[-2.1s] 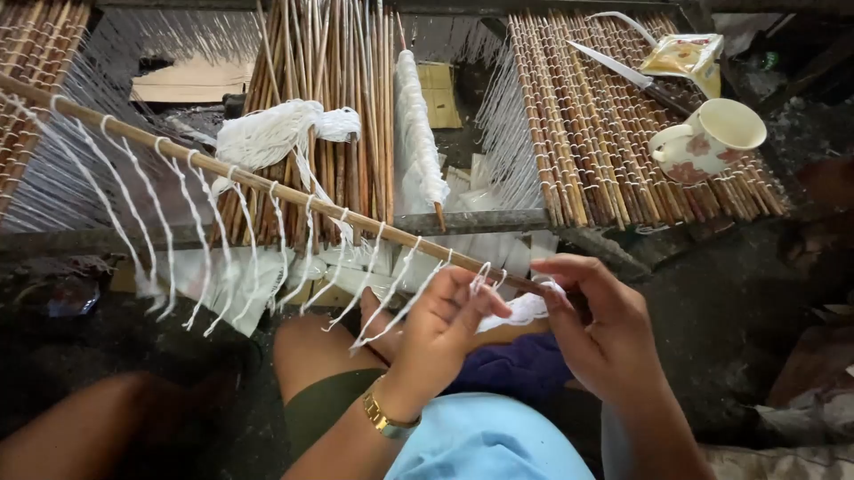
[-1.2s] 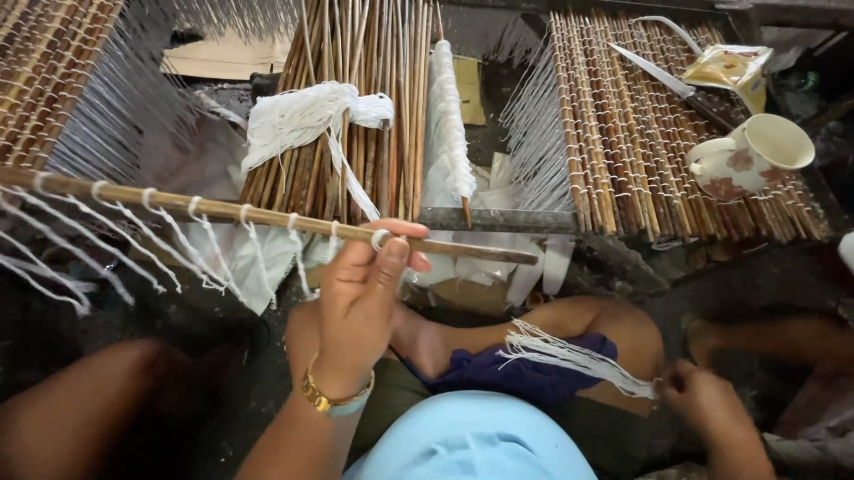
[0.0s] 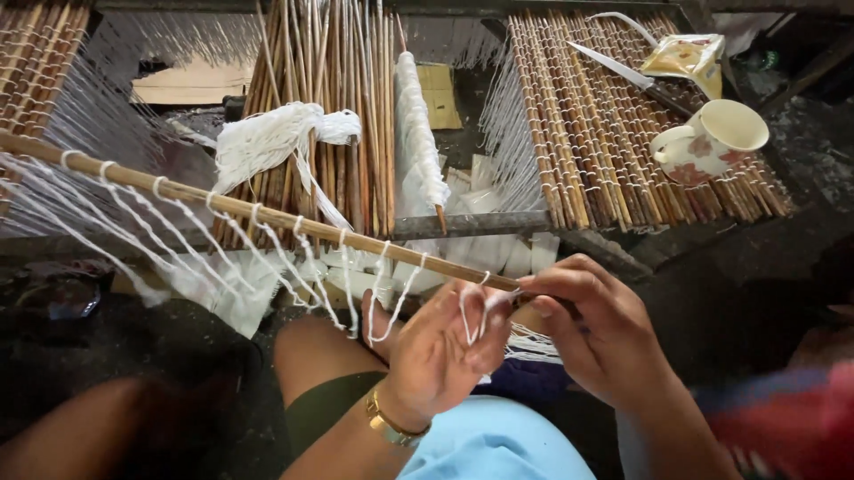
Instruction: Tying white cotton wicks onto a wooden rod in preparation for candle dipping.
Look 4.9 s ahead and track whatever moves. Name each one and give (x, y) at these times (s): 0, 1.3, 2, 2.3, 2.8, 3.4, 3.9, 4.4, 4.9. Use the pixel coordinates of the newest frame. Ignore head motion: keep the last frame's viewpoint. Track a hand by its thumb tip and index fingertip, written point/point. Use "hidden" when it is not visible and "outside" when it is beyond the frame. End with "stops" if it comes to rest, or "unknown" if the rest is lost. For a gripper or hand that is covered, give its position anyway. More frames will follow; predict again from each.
wooden rod with white wicks: (267, 216) outside (541, 66) (520, 95) (530, 99) (542, 149) (542, 149) hidden hidden
wooden rod with white wicks: hidden hidden hidden hidden hidden hidden hidden (375, 129) (432, 209)
small bundle of white cotton wicks: (534, 345) (534, 345) (534, 345) (534, 345) (534, 345) (534, 345) (559, 322) (372, 303) (354, 263)
left hand: (455, 292)/(474, 330) (417, 347)/(427, 365) (419, 342)/(424, 350) (417, 341)/(423, 349) (415, 342)/(419, 348) (415, 347)/(422, 351) (487, 358)/(488, 319) (392, 323)/(396, 324) (385, 289)/(382, 301)
right hand: (541, 302)/(525, 284) (785, 90)/(766, 55) (584, 157)/(564, 127) (540, 209)/(530, 180) (546, 201)/(539, 199) (672, 365)/(663, 362) (551, 348)/(536, 327) (372, 208)/(375, 193) (429, 238)/(427, 217)

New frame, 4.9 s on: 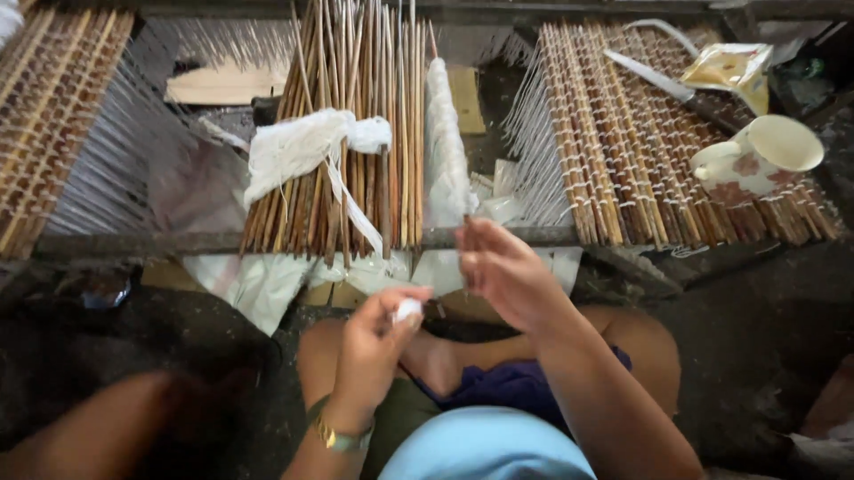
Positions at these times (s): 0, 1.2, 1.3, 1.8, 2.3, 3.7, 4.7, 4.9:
wooden rod with white wicks: (467, 229) (666, 307) (579, 275) (394, 295) (377, 292) (393, 264) (426, 257) (422, 255)
small bundle of white cotton wicks: (407, 309) (453, 307) (372, 295) (498, 341) (548, 338) (541, 338) (571, 337) (572, 336)
left hand: (417, 311)/(414, 322) (432, 313)/(413, 274) (282, 264)/(300, 257) (390, 294)/(387, 266) (549, 346)/(556, 315) (538, 342)/(526, 329) (539, 358)/(541, 318) (544, 358)/(548, 322)
right hand: (462, 259)/(460, 237) (645, 294)/(652, 301) (793, 268)/(779, 285) (607, 365)/(594, 348) (594, 332)/(565, 313) (574, 340)/(574, 325) (592, 334)/(593, 322) (593, 334)/(592, 321)

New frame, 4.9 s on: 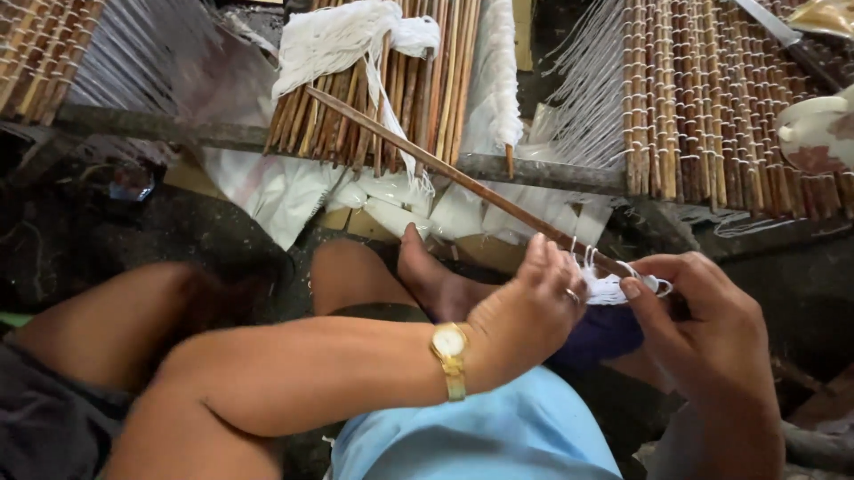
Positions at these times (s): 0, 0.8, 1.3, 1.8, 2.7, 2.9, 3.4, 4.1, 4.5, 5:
wooden rod with white wicks: (460, 177) (437, 199) (434, 197) (431, 197) (419, 168) (421, 168) (422, 160) (529, 202) (559, 169) (529, 190)
small bundle of white cotton wicks: (603, 288) (585, 295) (587, 296) (566, 298) (574, 291) (583, 289) (571, 291) (644, 309) (685, 326) (657, 310)
left hand: (571, 304)/(582, 269) (562, 281)/(568, 283) (577, 311)/(577, 289) (541, 272)/(540, 270) (511, 233)/(525, 264) (563, 272)/(542, 262) (465, 207)/(473, 249) (409, 194)/(434, 217) (496, 264)/(482, 265) (499, 229)/(531, 183)
right hand: (633, 285)/(634, 272) (602, 291)/(608, 283) (618, 283)/(614, 278) (611, 285)/(628, 283) (619, 273)/(618, 272) (622, 274)/(624, 270) (610, 272)/(612, 261) (718, 290)/(722, 283) (800, 294)/(797, 277) (733, 297)/(733, 296)

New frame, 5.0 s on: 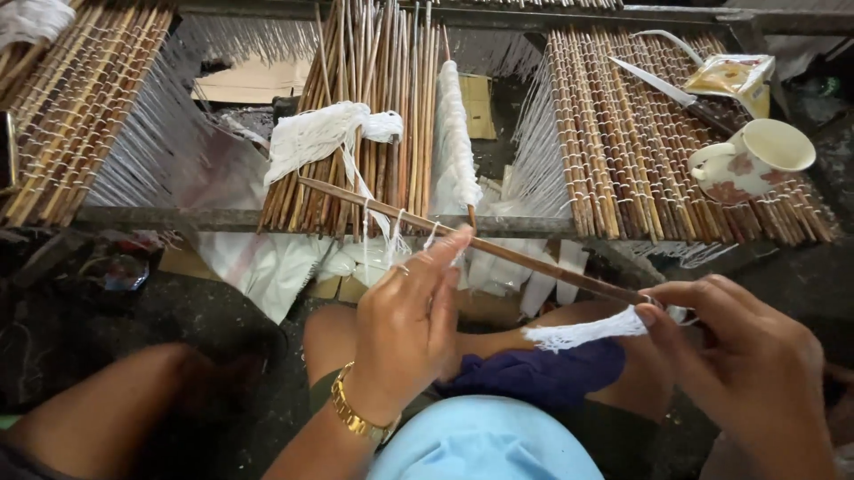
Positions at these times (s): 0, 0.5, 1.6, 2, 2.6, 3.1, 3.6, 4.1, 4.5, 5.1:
wooden rod with white wicks: (470, 240) (363, 246) (337, 231) (330, 243) (329, 220) (349, 215) (445, 197) (382, 226) (365, 230) (367, 228)
small bundle of white cotton wicks: (594, 329) (540, 327) (529, 334) (543, 330) (525, 319) (520, 313) (594, 313) (588, 324) (591, 336) (575, 333)
left hand: (448, 273)/(465, 234) (458, 269)/(477, 267) (517, 307)/(522, 300) (552, 330)/(558, 326) (450, 294)/(468, 294) (345, 261)/(366, 249) (381, 291)/(402, 316) (471, 269)/(509, 242) (567, 321)/(559, 291) (576, 324)/(581, 320)
right hand: (648, 310)/(650, 310) (589, 321)/(584, 303) (577, 310)/(571, 303) (557, 316)/(574, 313) (588, 311)/(554, 283) (586, 308)/(577, 292) (691, 286)/(680, 265) (641, 322)/(629, 303) (657, 323)/(626, 307) (600, 328)/(611, 308)

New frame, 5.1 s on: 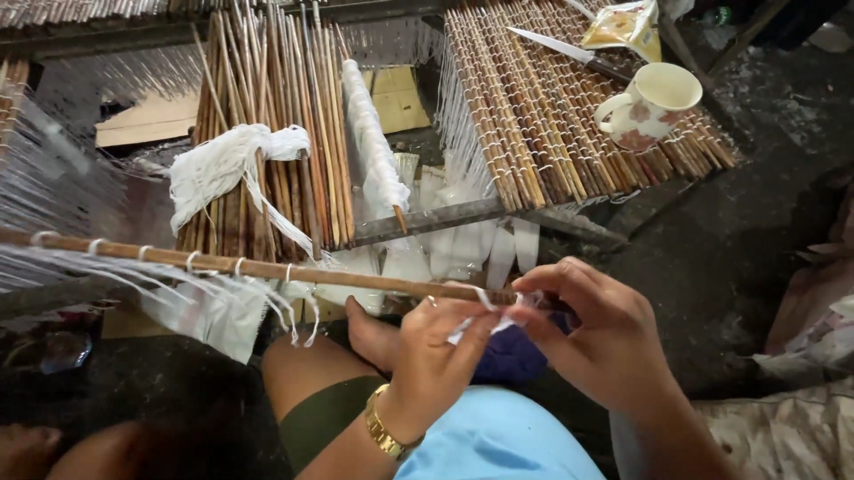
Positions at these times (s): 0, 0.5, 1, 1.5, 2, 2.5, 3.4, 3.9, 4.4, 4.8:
wooden rod with white wicks: (254, 268) (257, 264) (280, 248) (268, 248) (262, 245) (252, 255) (277, 194) (238, 250) (249, 268) (229, 217)
small bundle of white cotton wicks: (491, 324) (503, 313) (504, 324) (507, 312) (495, 312) (479, 310) (489, 323) (510, 309) (492, 325) (498, 305)
left hand: (493, 314)/(500, 307) (507, 314)/(520, 300) (435, 292)/(454, 303) (473, 306)/(482, 311) (446, 296)/(456, 296) (436, 292)/(422, 293) (357, 298)/(380, 328) (481, 297)/(498, 263) (470, 310)/(488, 311) (484, 308)/(493, 297)
right hand: (513, 314)/(521, 291) (520, 304)/(524, 292) (530, 296)/(526, 287) (531, 297)/(521, 287) (531, 294)/(523, 281) (535, 293)/(518, 280) (572, 256)/(563, 246) (540, 304)/(521, 285) (525, 304)/(512, 290) (516, 297)/(503, 281)

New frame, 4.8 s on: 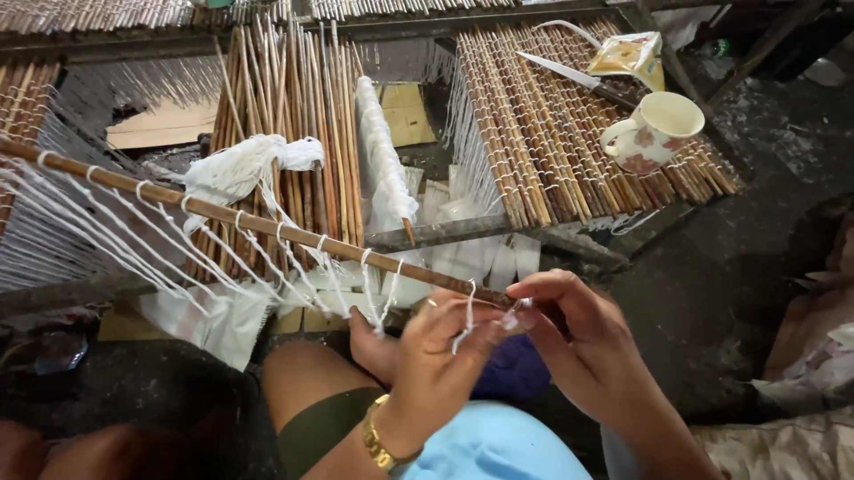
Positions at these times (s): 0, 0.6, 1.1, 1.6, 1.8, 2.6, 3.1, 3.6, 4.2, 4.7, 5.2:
wooden rod with white wicks: (254, 223) (287, 262) (289, 252) (268, 248) (267, 266) (221, 308) (224, 305) (225, 291) (222, 277) (237, 259) (294, 168)
small bundle of white cotton wicks: (514, 317) (500, 325) (521, 321) (496, 326) (520, 320) (524, 348) (528, 392) stops
left hand: (495, 321)/(503, 310) (457, 319)/(475, 313) (483, 322)/(473, 319) (450, 305)/(468, 307) (477, 324)/(482, 318) (312, 315)/(333, 297) (361, 322)/(384, 312) (478, 337)/(488, 311) (458, 323)/(468, 325) (463, 316)/(479, 324) (436, 304)/(444, 330)
right hand: (527, 311)/(514, 296) (523, 315)/(513, 304) (517, 306)/(521, 295) (516, 307)/(524, 301) (500, 316)/(521, 291) (621, 347)/(622, 351) (646, 325)/(649, 322) (502, 341)/(475, 309) (518, 321)/(499, 305) (528, 318)/(507, 297) (574, 268)/(547, 249)

